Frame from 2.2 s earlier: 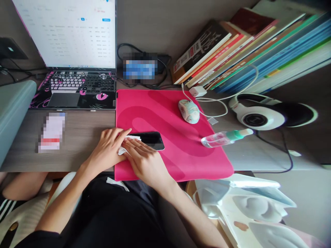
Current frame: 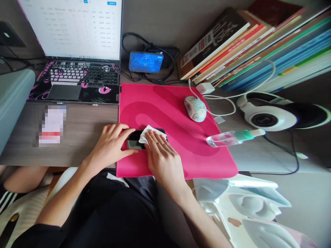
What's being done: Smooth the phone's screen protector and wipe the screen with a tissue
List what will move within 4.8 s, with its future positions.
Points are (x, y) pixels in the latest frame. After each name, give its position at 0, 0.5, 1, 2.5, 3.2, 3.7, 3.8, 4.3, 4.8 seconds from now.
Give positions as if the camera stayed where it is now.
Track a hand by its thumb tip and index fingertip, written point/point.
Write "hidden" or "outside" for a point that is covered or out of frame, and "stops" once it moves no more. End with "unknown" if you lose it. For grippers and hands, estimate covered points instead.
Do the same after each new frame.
white tissue: (151, 135) (153, 135) (156, 143) (161, 138) (162, 135) (164, 140) (162, 137) stops
right hand: (148, 146)/(145, 133) (150, 144)/(148, 133) (155, 154)/(150, 142) (159, 147)/(155, 138) (161, 144)/(156, 134) (163, 151)/(159, 140) (162, 145)/(157, 137) stops

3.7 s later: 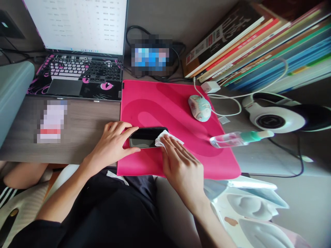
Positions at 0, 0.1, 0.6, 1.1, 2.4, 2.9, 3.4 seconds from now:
white tissue: (167, 139) (165, 136) (166, 135) (164, 134) (156, 145) (152, 139) (144, 133)
right hand: (165, 150)/(161, 139) (164, 144)/(160, 135) (164, 145)/(159, 134) (163, 144)/(157, 135) (155, 158)/(151, 143) (149, 151)/(146, 137) (140, 143)/(137, 132)

